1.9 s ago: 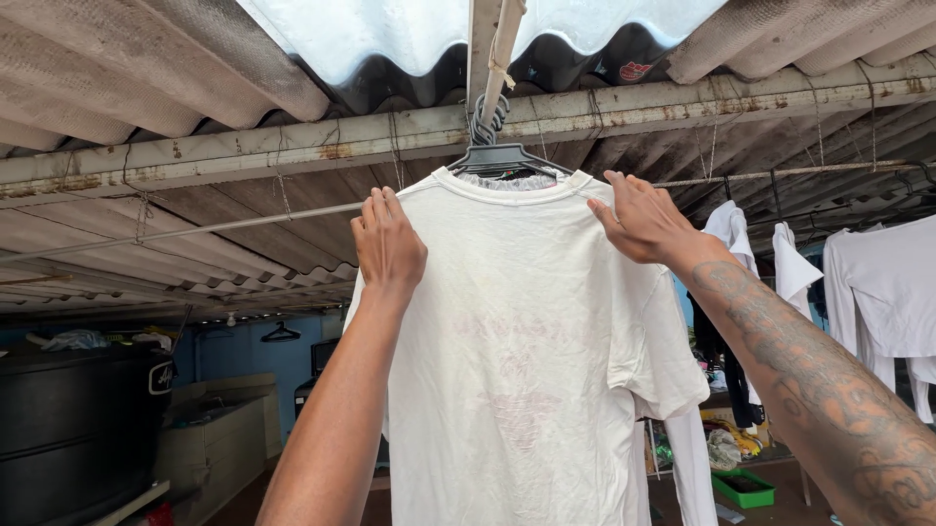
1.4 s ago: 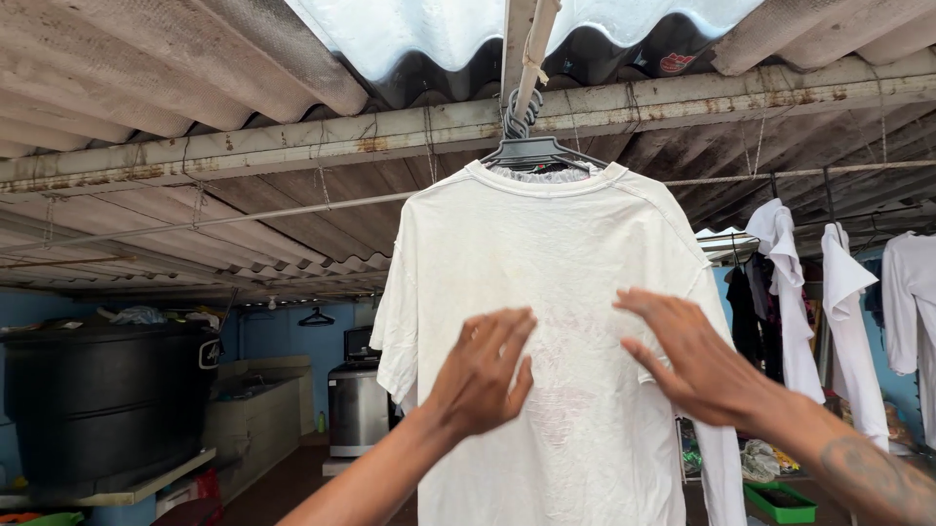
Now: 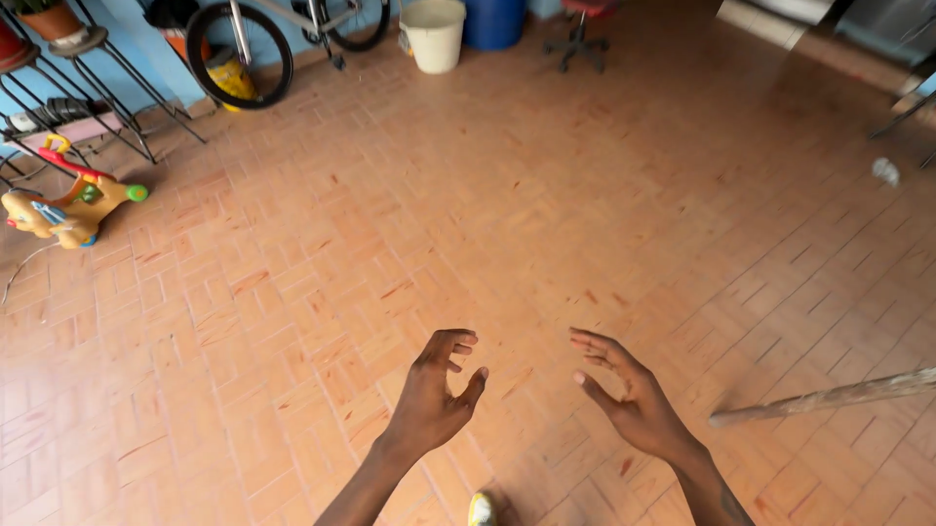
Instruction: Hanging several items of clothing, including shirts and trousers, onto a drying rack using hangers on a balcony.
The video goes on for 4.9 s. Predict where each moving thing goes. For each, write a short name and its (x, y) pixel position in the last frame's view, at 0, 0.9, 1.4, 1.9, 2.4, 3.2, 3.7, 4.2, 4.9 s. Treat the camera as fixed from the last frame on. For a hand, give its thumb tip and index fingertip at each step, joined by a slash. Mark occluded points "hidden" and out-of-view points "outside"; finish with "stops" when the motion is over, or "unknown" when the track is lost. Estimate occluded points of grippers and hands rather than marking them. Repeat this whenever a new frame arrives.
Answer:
left hand: (484, 371)/(473, 340) (538, 212)/(534, 196) (557, 123)/(557, 113) (586, 37)/(586, 38) outside outside outside outside outside
right hand: (575, 379)/(570, 338) (563, 203)/(561, 189) (579, 119)/(579, 110) (604, 52)/(605, 49) outside outside outside outside outside

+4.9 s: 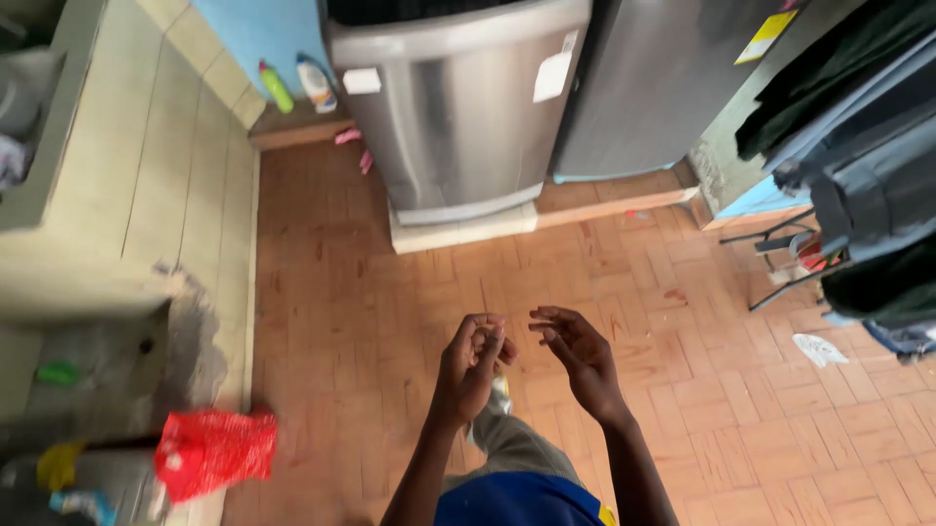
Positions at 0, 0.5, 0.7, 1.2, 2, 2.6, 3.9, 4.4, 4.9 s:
dark green long-sleeved top on a hanger: (856, 80) (856, 80) (856, 80) (856, 80) (856, 80) (856, 80) outside outside outside
left hand: (499, 331)/(503, 326) (543, 205)/(550, 208) (565, 179)/(570, 185) (608, 183)/(613, 193) (746, 198)/(751, 209) outside outside outside outside
right hand: (549, 334)/(541, 314) (579, 235)/(578, 216) (592, 219)/(593, 206) (612, 225)/(621, 220) (741, 241)/(756, 235) outside outside unknown

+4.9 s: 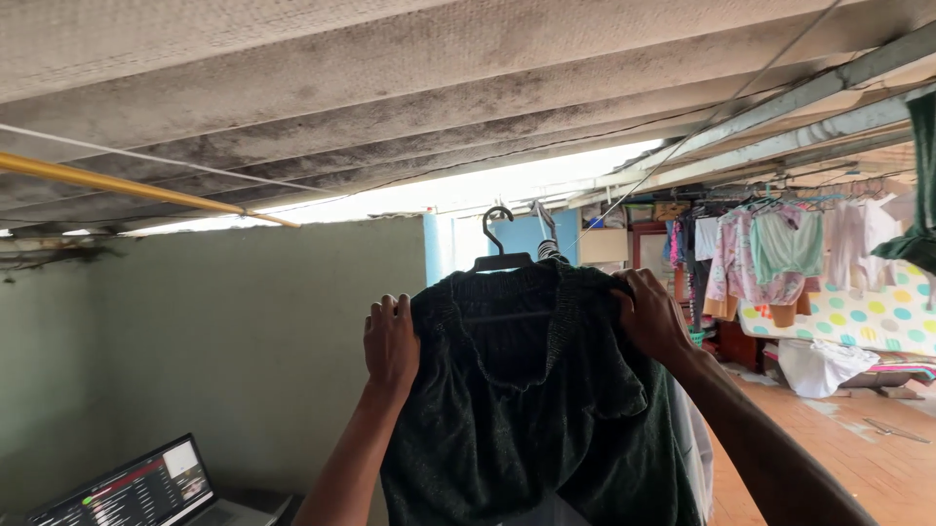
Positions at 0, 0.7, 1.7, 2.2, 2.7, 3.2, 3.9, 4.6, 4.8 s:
dark green long-sleeved top on a hanger: (526, 409) outside outside hidden hidden hidden hidden hidden hidden
left hand: (405, 323)/(401, 296) (408, 470)/(420, 449) outside outside unknown
right hand: (618, 294)/(616, 279) (674, 440)/(667, 423) outside unknown

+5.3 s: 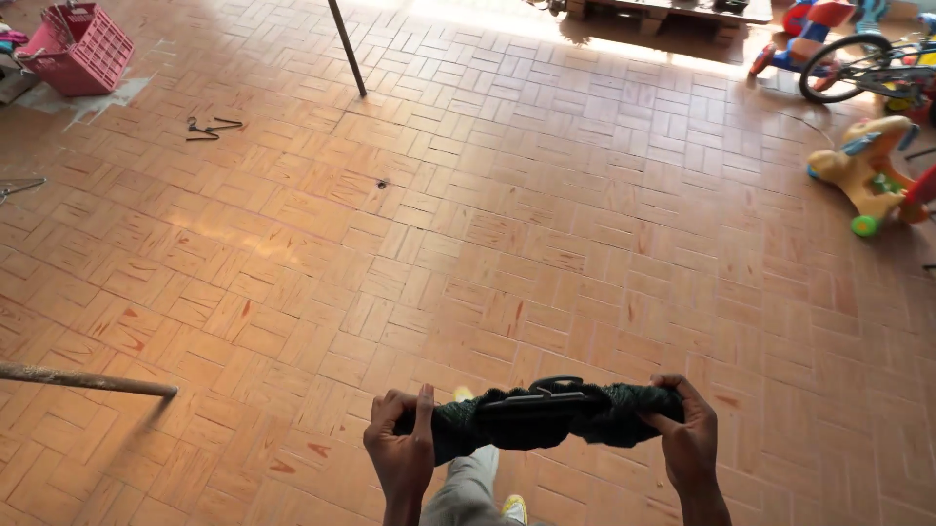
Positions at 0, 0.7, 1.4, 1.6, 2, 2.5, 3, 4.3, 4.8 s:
dark green long-sleeved top on a hanger: (541, 418) (467, 171) (379, 35) (349, 20) outside outside outside outside outside
left hand: (428, 388)/(431, 411) (377, 127)/(377, 144) (306, 9)/(309, 21) outside outside outside (112, 7)/(107, 12) outside outside
right hand: (644, 405)/(652, 384) (541, 168)/(545, 150) (434, 30)/(432, 17) (404, 15)/(401, 1) outside outside outside outside outside

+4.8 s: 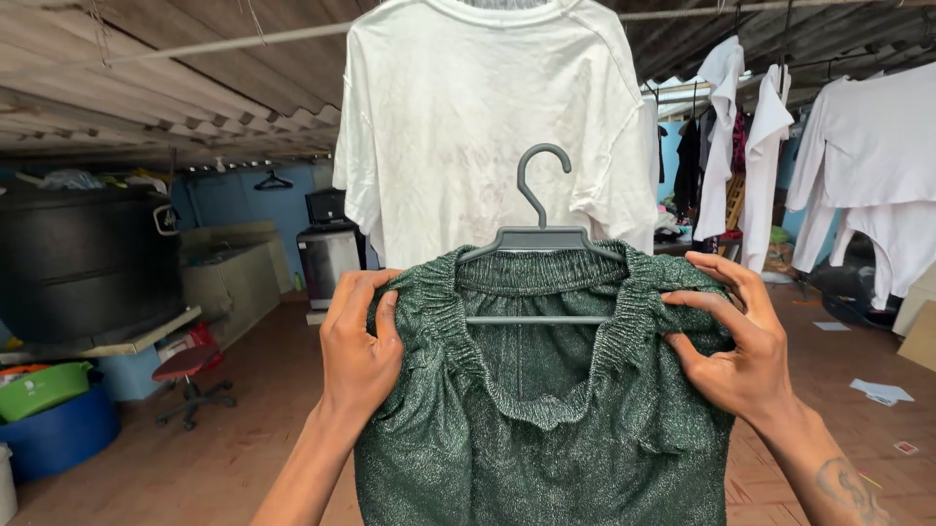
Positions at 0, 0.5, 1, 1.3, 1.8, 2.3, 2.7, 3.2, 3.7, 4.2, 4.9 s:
dark green long-sleeved top on a hanger: (541, 424) (499, 286) (482, 189) (483, 154) (508, 155) (499, 163) (504, 165) (486, 163) (486, 163) (486, 163) hidden
left hand: (389, 292)/(396, 276) (359, 162)/(363, 145) (342, 34)/(345, 25) (346, 11)/outside (382, 2)/outside (388, 38)/outside (426, 47)/(382, 11) (481, 258)/(468, 211) (408, 436)/(381, 396) outside outside
right hand: (670, 329)/(672, 293) (611, 186)/(608, 152) (575, 52)/(575, 27) (575, 17)/outside (606, 32)/(601, 11) (589, 57)/(596, 55) (599, 76)/(600, 66) (538, 260)/(528, 236) unknown

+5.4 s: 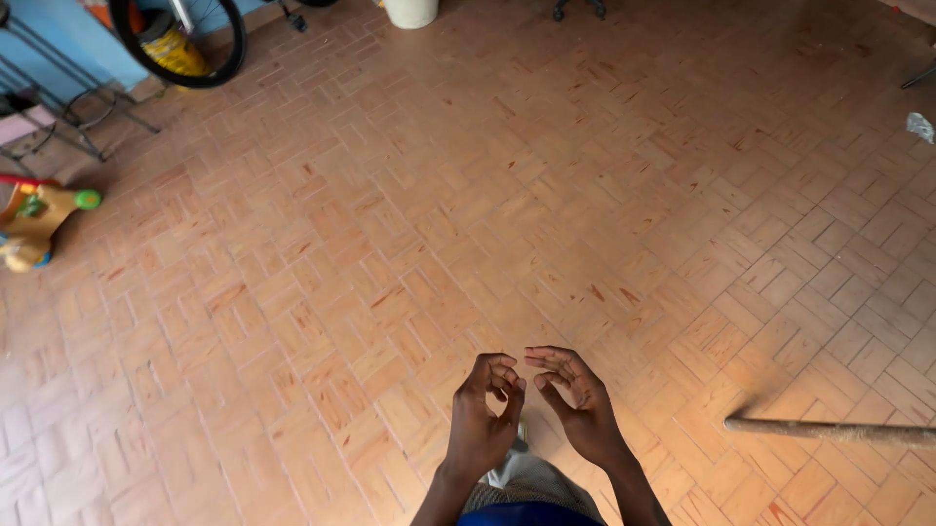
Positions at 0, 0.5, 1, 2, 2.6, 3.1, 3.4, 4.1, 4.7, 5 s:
left hand: (521, 386)/(512, 365) (549, 215)/(542, 203) (571, 65)/(569, 59) outside outside outside outside outside outside outside
right hand: (538, 385)/(535, 355) (561, 224)/(561, 204) (584, 89)/(586, 72) outside outside outside outside outside outside outside

